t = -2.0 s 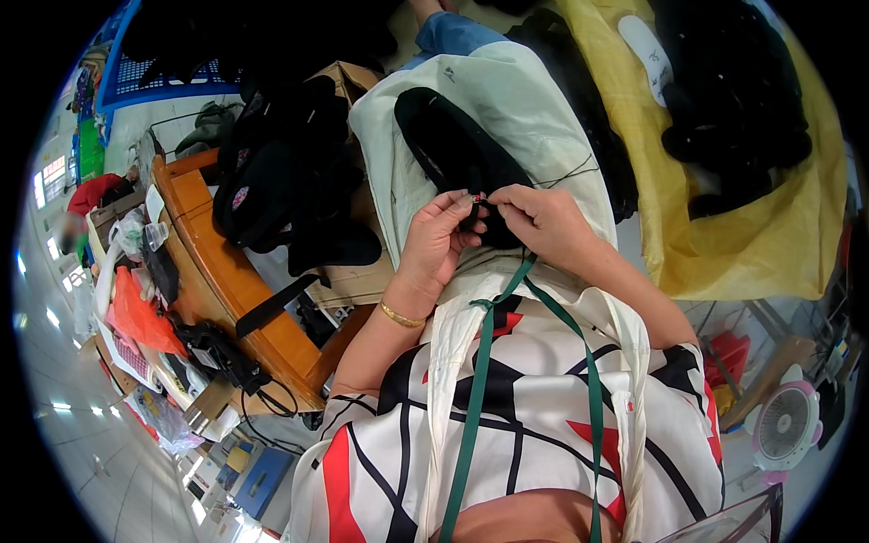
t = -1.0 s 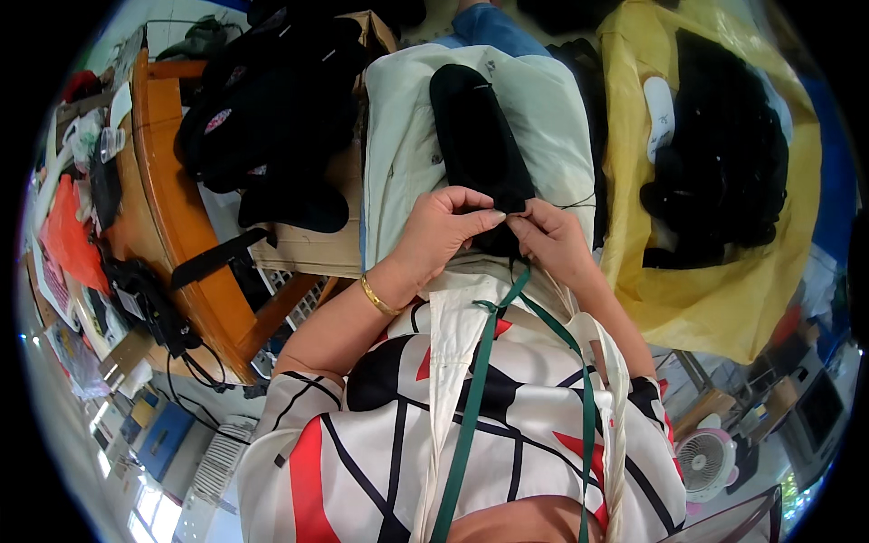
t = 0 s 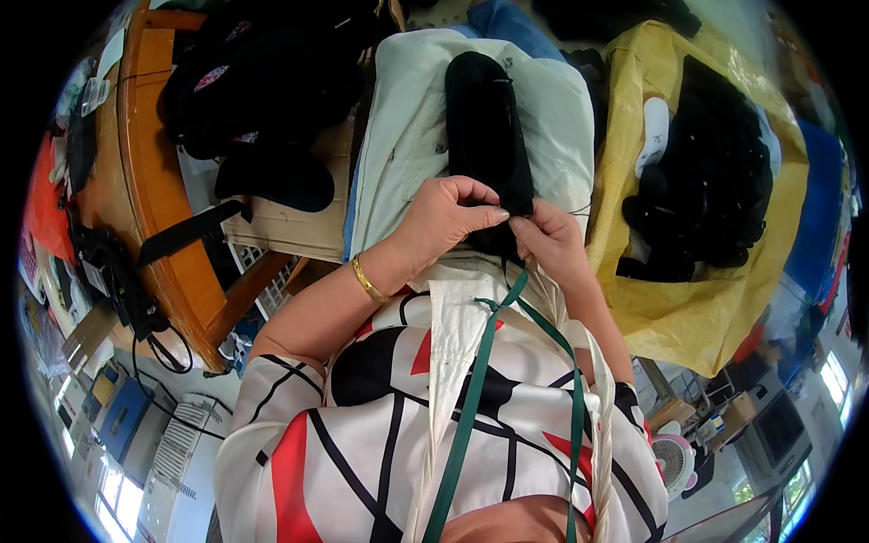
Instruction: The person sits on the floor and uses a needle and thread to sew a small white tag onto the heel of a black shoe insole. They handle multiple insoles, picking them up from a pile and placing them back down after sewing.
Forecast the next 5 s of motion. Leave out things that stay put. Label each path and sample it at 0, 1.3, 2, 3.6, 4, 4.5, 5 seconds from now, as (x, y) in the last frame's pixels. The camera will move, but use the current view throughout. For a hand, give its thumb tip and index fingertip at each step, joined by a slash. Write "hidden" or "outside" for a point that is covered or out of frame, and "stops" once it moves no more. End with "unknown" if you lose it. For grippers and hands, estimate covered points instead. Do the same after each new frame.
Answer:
black cloth shoe: (489, 144) (500, 173) (489, 183) (486, 176) stops
needle with black thread: (512, 217) (486, 219) (741, 299) (753, 264) (696, 205) (480, 226) (477, 227)
left hand: (503, 215)/(499, 205) (481, 229)/(481, 216) (468, 255)/(476, 241) (452, 249)/(473, 238) stops
right hand: (513, 221)/(507, 218) (494, 224)/(498, 219) (761, 312)/(754, 315) (773, 271)/(775, 254) (700, 220)/(697, 205) (502, 237)/(496, 226) (497, 232)/(492, 223)

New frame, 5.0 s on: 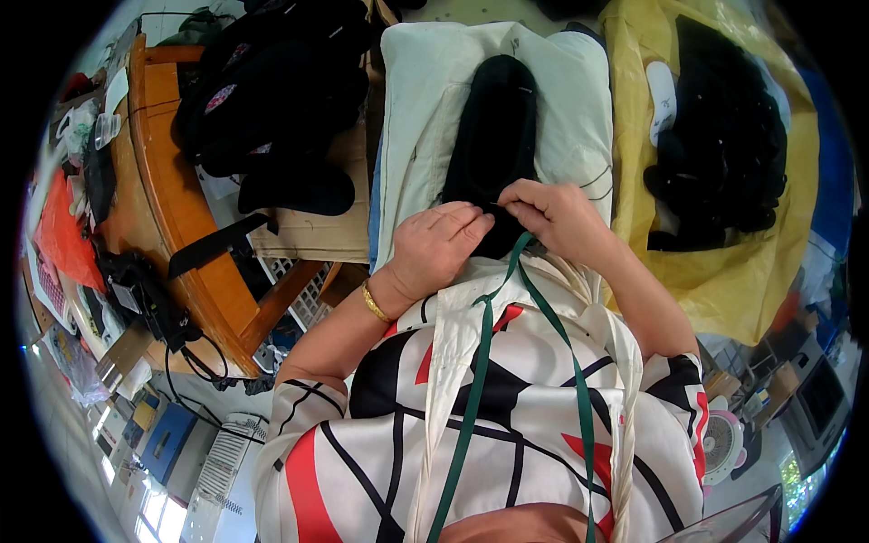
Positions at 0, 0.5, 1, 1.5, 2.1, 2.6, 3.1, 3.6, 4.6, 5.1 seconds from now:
needle with black thread: (496, 205) (475, 197) (479, 158) (747, 93) (492, 212) (489, 214) (483, 205) (472, 198) hidden hidden
left hand: (472, 231)/(487, 220) (474, 235)/(486, 217) (472, 229)/(484, 216) (481, 219)/(485, 209) (472, 219)/(471, 209) (470, 221)/(473, 211) (465, 220)/(466, 206) (465, 231)/(476, 216) (477, 223)/(477, 209) (477, 206)/(474, 201)
right hand: (516, 208)/(509, 199) (493, 194)/(490, 185) (489, 145)/(489, 151) (776, 118)/(775, 111) (513, 225)/(506, 214) (510, 229)/(505, 220) (493, 219)/(502, 214) (489, 198)/(491, 195) unknown

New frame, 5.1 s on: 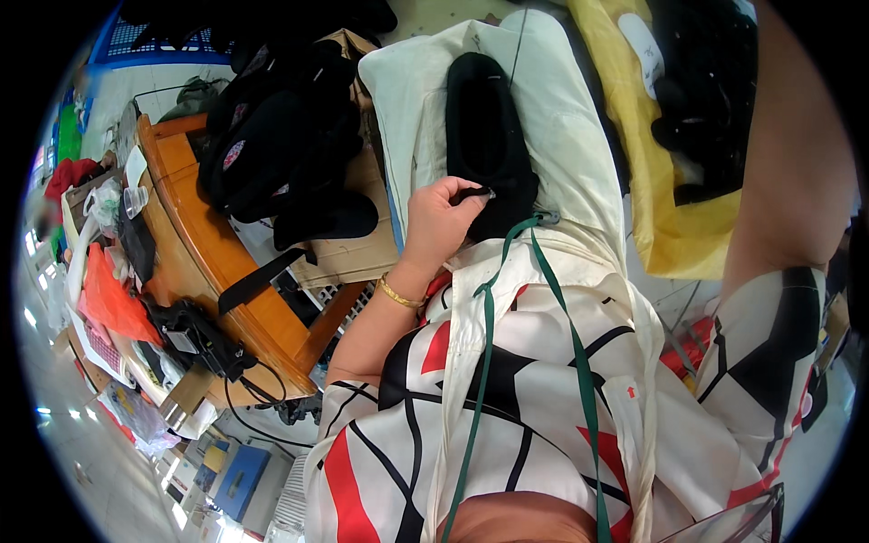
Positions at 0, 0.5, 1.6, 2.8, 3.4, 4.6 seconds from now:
black cloth shoe: (489, 144) (485, 147) (446, 155) (440, 149) (439, 152) (453, 151)
needle with black thread: hidden hidden (634, 54) (458, 138) (440, 94) (510, 129)
left hand: (484, 197)/(480, 194) (490, 219)/(447, 214) (410, 114)/(385, 125) (404, 120)/(409, 135) (399, 119)/(399, 135) (427, 107)/(393, 116)

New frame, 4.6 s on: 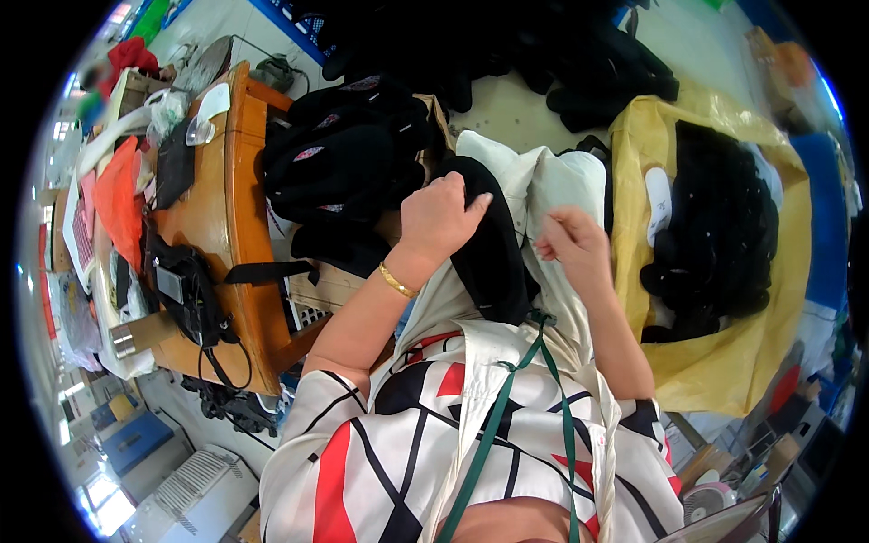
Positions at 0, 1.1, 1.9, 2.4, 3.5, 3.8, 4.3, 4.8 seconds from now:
needle with black thread: (539, 242) (468, 215) (470, 208) (472, 209) (725, 227) (551, 184) (498, 165) (524, 177)
left hand: (484, 200)/(455, 195) (456, 202)/(451, 211) (460, 199)/(454, 208) (458, 197)/(457, 205) (470, 194)/(451, 209) (463, 194)/(451, 199) (468, 217)/(468, 194) (478, 201)/(492, 175)
right hand: (549, 222)/(543, 219) (478, 231)/(484, 224) (486, 224)/(485, 218) (480, 218)/(483, 212) (732, 219)/(730, 227) (558, 202)/(551, 184) (513, 149)/(495, 161) (551, 169)/(537, 196)

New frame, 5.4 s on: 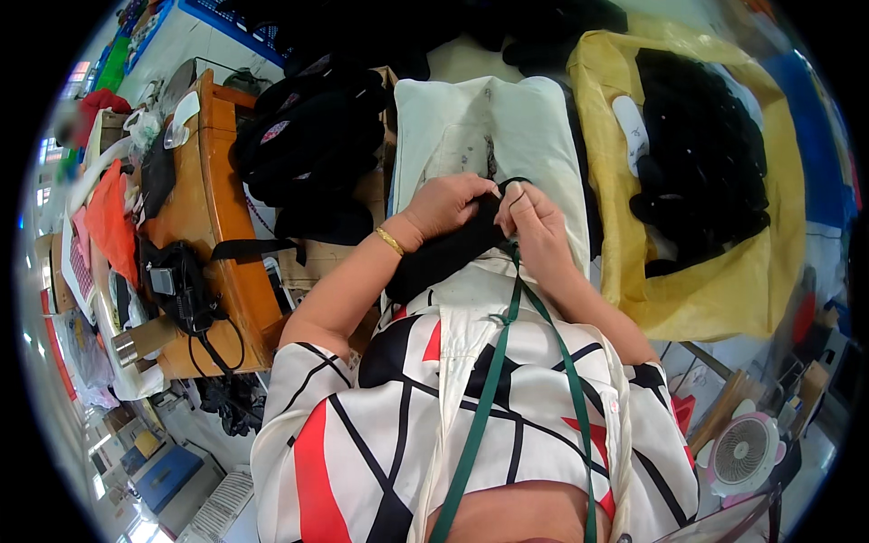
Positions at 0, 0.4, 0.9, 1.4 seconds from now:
needle with black thread: (505, 190) (521, 179) (493, 204) (483, 200)
left hand: (475, 206)/(493, 193) (493, 190)/(482, 194) (484, 192)/(479, 198) (480, 197)/(476, 203)
right hand: (511, 191)/(507, 217) (520, 196)/(525, 189) (588, 217)/(584, 200) (501, 200)/(502, 199)

